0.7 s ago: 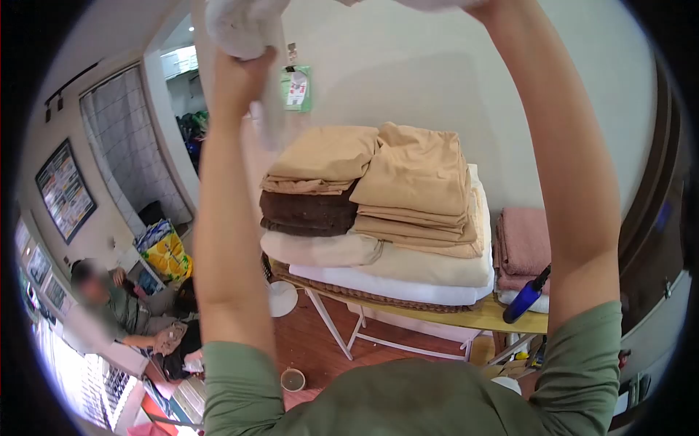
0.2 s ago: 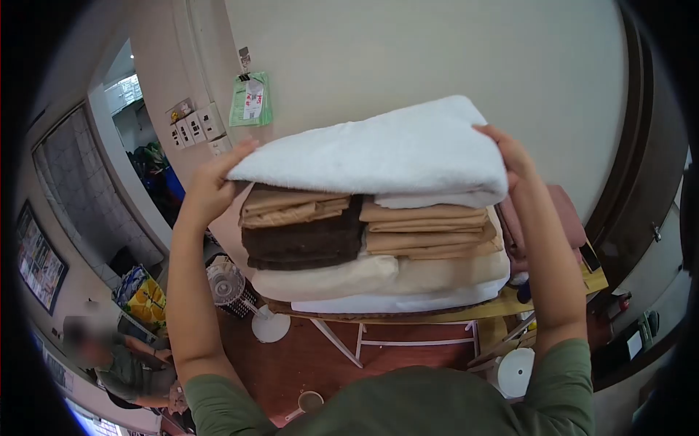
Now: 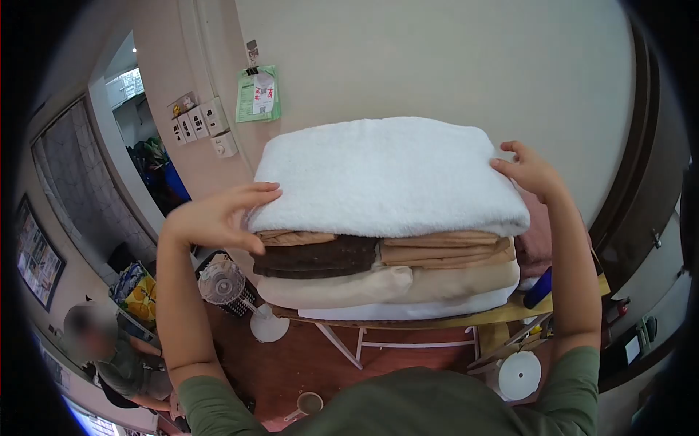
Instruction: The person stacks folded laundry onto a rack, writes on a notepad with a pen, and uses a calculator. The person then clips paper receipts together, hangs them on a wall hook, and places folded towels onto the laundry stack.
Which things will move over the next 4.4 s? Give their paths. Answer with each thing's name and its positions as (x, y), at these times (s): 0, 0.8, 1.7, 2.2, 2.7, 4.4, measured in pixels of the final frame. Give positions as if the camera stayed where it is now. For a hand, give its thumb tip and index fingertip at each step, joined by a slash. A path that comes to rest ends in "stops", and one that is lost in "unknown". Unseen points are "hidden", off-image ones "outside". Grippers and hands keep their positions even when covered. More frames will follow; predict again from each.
dusty pink towel: (536, 223) (536, 223) (583, 142) (647, 168) (640, 148) (526, 193)
left hand: (261, 231)/(273, 202) (304, 154)/(303, 128) (611, 137)/(577, 118) (653, 101)/(650, 107) outside (497, 315)/(497, 302)
right hand: (493, 154)/(498, 147) (552, 153)/(547, 147) (644, 160)/(634, 144) (662, 177)/(650, 159) (643, 129)/(624, 110) (553, 417)/(560, 407)

